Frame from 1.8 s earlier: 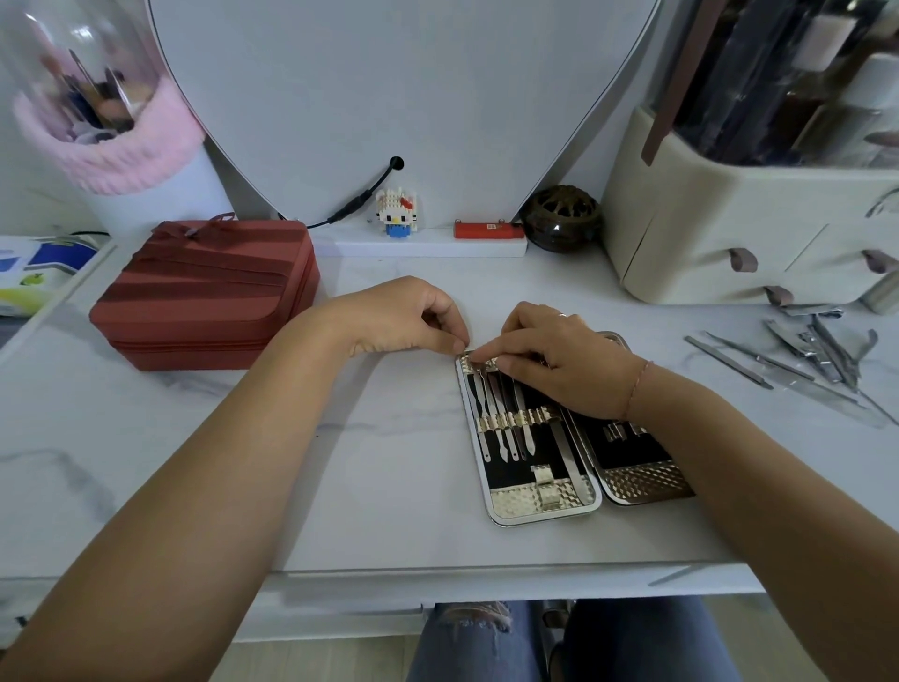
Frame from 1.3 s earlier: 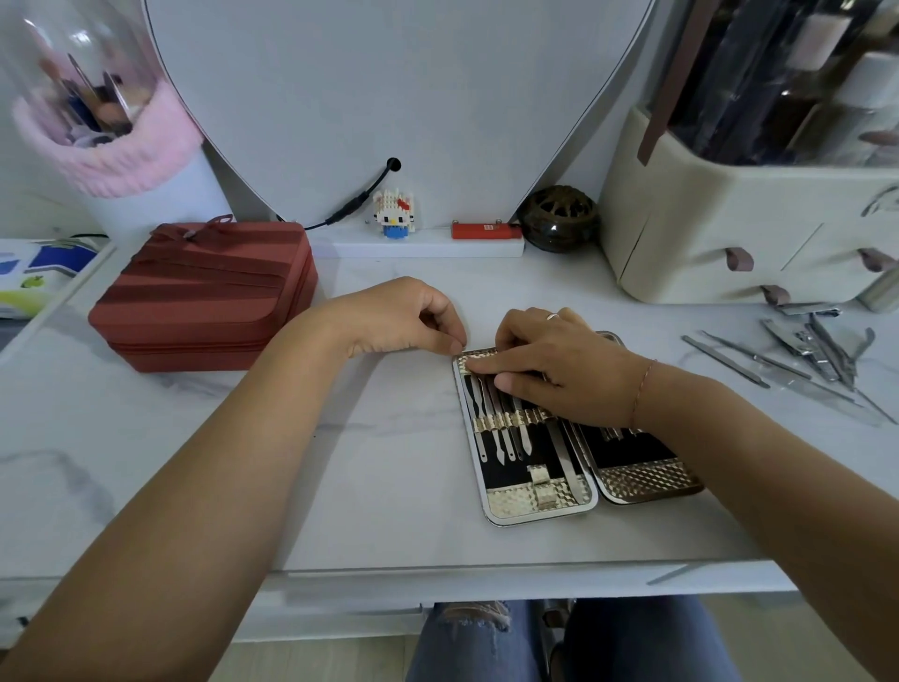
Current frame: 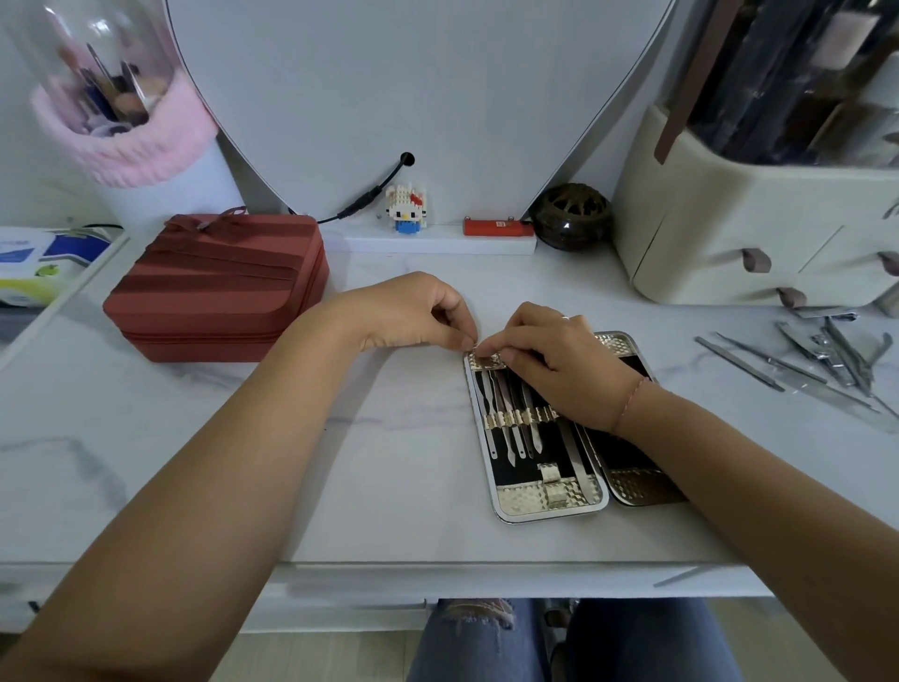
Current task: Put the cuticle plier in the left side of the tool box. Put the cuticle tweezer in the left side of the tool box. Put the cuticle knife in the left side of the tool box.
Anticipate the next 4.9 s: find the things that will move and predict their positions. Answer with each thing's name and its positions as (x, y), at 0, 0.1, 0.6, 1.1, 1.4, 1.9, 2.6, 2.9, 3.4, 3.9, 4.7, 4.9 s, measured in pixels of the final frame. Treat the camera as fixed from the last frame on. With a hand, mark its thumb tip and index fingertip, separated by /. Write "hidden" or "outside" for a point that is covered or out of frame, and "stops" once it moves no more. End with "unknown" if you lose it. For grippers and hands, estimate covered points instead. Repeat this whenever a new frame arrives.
flat steel cuticle pusher: hidden hidden hidden hidden hidden hidden (735, 341) (547, 351) (533, 377) (539, 407) stops
right hand: (501, 342)/(470, 346) (501, 341)/(470, 349) (497, 356)/(473, 366) (515, 351)/(494, 356) (701, 337)/(706, 329) (712, 354)/(723, 357) (724, 325)/(711, 302) (542, 321)/(529, 304) (525, 343)/(522, 331) (539, 352)/(519, 353) (718, 364)/(731, 365) (718, 372)/(732, 373)

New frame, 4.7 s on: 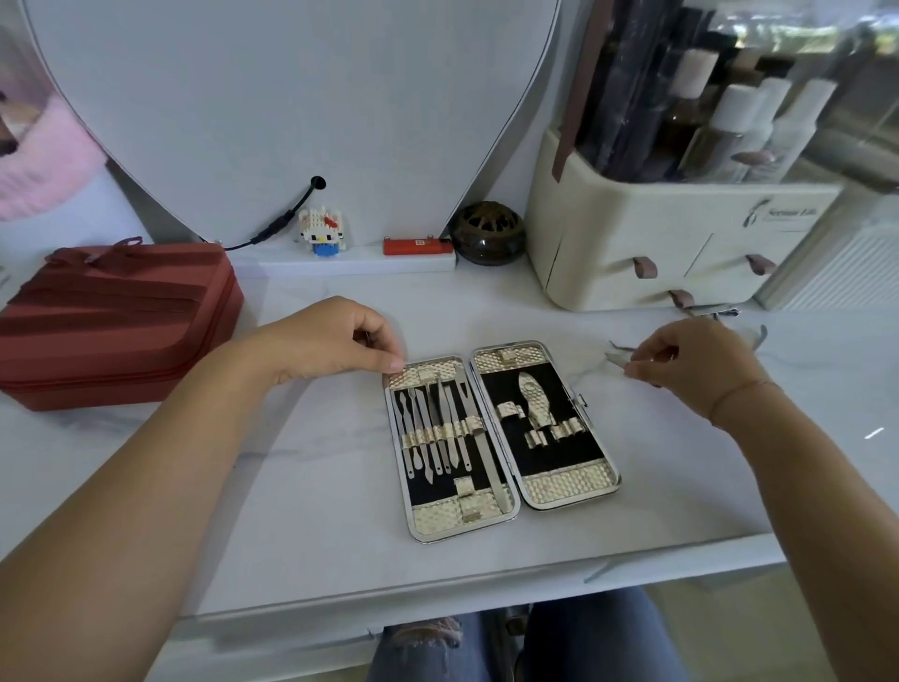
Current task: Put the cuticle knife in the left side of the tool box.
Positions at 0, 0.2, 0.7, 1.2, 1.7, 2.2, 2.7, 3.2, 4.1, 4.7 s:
steel tweezers: (628, 364) (623, 370) (492, 353) (451, 372) (450, 372) (461, 365) (458, 367) (454, 368) (436, 378) (432, 377)
right hand: (623, 365)/(635, 364) (624, 371)/(635, 372) (499, 348)/(496, 344) (457, 365)/(460, 352) (451, 363)/(458, 349) (487, 347)/(490, 334) (476, 364)/(473, 357) (489, 361)/(476, 339) (461, 385)/(476, 381) (472, 373)/(454, 354)

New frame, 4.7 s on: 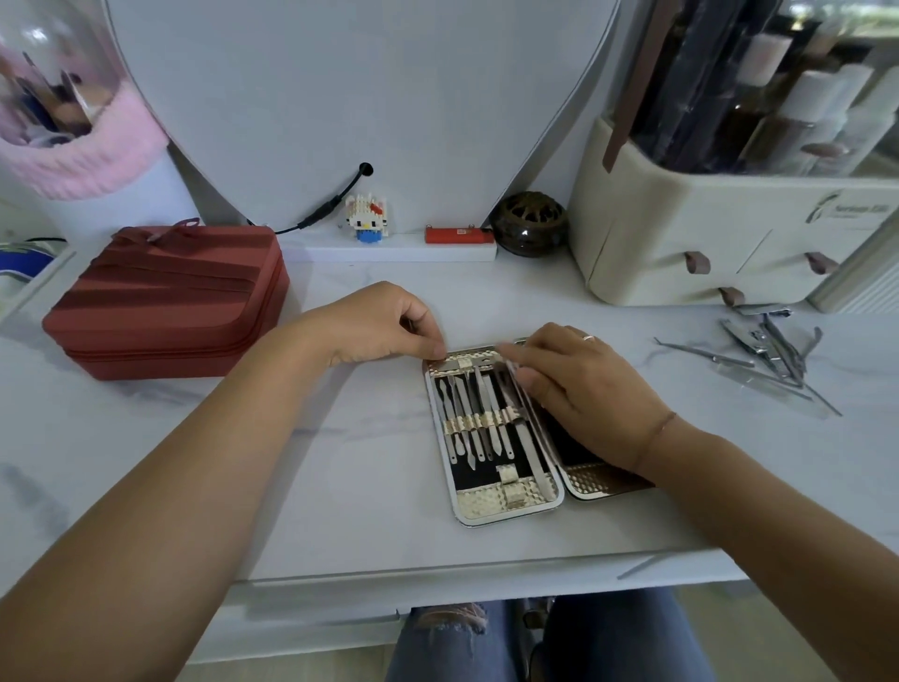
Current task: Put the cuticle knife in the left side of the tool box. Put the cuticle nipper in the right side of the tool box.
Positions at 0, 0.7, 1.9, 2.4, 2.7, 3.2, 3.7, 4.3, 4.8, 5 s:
thin steel pick with curved tip: (705, 354) (690, 350) (508, 355) (499, 369) (497, 369) (496, 370) (498, 387) (500, 400) stops
right hand: (516, 362)/(496, 344) (677, 347)/(681, 351) (495, 316)/(491, 302) (483, 330)/(489, 319) (483, 329)/(487, 316) (482, 330)/(488, 319) (486, 331)/(481, 331) (512, 353)/(479, 347) (510, 353)/(474, 349) (514, 353)/(477, 356)

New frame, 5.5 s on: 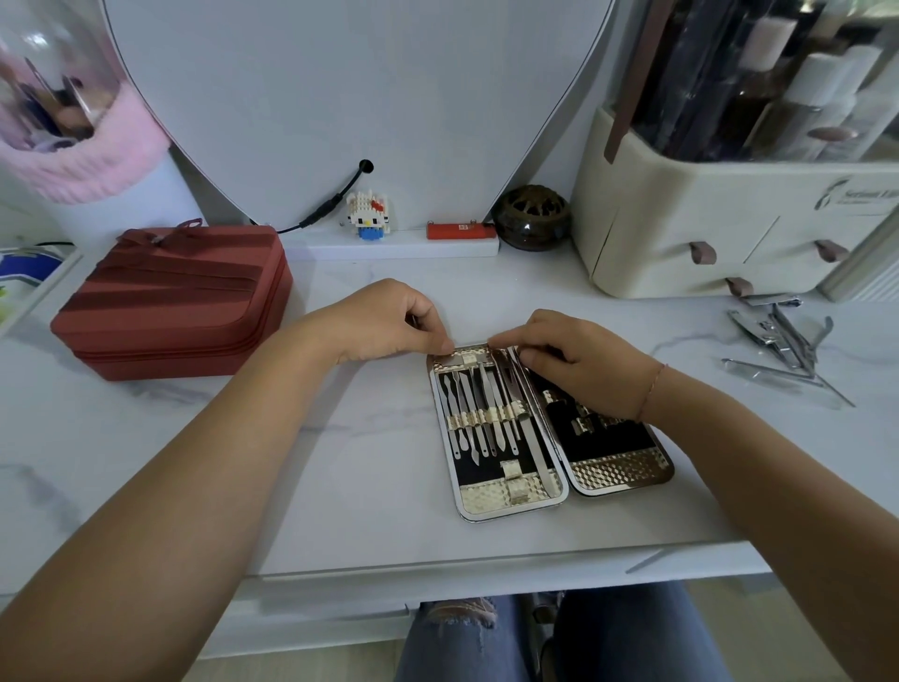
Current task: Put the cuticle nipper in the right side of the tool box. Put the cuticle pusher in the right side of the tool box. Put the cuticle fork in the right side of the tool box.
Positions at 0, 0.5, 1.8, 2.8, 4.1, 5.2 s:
flat metal nail file: (767, 375) (767, 375) (766, 365) (541, 347) (555, 412) (555, 412)
thin steel stick with looped end: hidden hidden hidden (770, 355) (762, 357) (619, 374)
left hand: (456, 349)/(447, 350) (458, 349)/(446, 349) (478, 342)/(447, 349) (478, 349)/(463, 347) stops
right hand: (520, 346)/(485, 337) (522, 351)/(485, 351) (753, 380)/(762, 375) (538, 323)/(524, 296) (745, 361)/(753, 358) (594, 332)/(599, 331)

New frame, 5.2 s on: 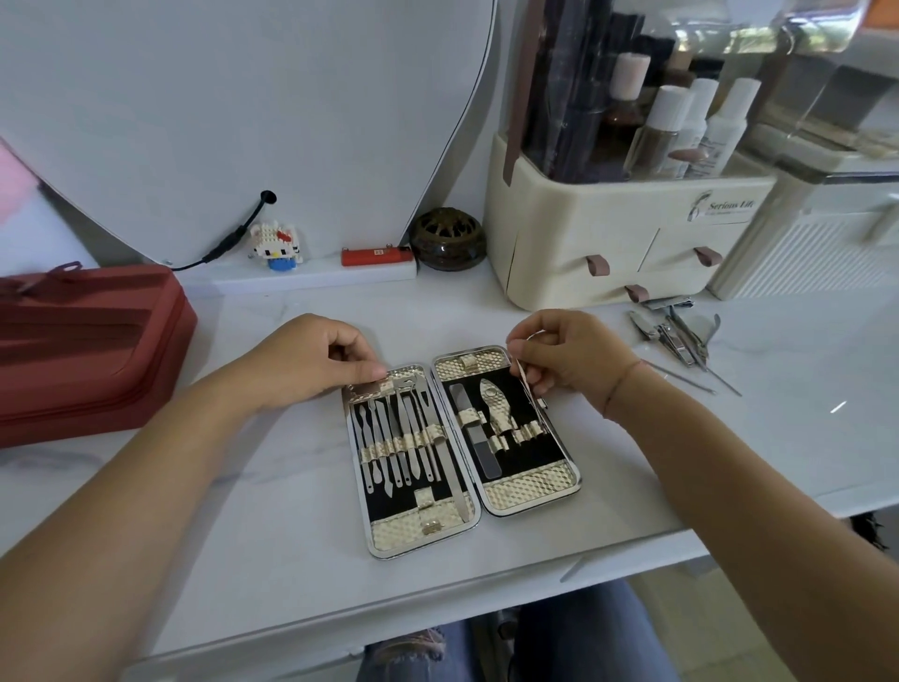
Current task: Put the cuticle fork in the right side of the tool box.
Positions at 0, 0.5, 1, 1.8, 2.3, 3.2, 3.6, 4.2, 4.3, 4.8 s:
thin steel stick with looped end: (528, 388) (525, 390) (535, 420) (535, 428) stops
thin steel cuticle stick: (678, 377) (678, 377) (677, 377) (674, 378) (587, 376) (518, 404) (519, 407) (522, 416) stops
right hand: (507, 348)/(510, 346) (504, 341)/(508, 344) (512, 379)/(513, 379) (661, 367)/(680, 383) (572, 364)/(577, 363) (501, 370)/(506, 369) (501, 371)/(511, 384) (503, 384)/(511, 392) (503, 390)/(517, 395) (497, 370)/(501, 369)

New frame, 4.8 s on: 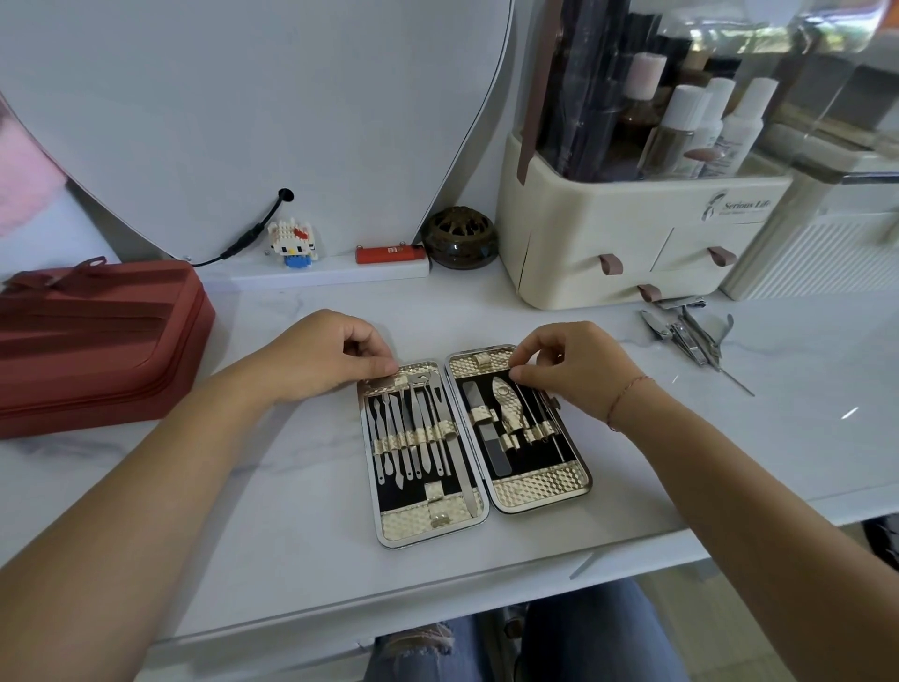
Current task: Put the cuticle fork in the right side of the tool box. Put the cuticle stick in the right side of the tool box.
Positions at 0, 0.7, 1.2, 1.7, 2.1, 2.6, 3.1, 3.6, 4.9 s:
steel nail clipper: (660, 328) (658, 326) (656, 325) (521, 333) (447, 351) (449, 354) (448, 364) (465, 441) (376, 511)
left hand: (401, 369)/(394, 372) (402, 367)/(394, 374) (400, 368)/(393, 375) (421, 317)/(428, 298) (442, 347)/(448, 341) (452, 351)/(440, 366) (444, 355)/(436, 367) (431, 333)/(421, 348) (413, 370)/(411, 372)
right hand: (509, 368)/(513, 367) (629, 332)/(636, 328) (651, 325)/(662, 318) (528, 340)/(518, 342) (450, 359)/(455, 356) (450, 360)/(461, 356) (466, 348)/(476, 343) (502, 422)/(490, 419) (397, 495)/(371, 476)

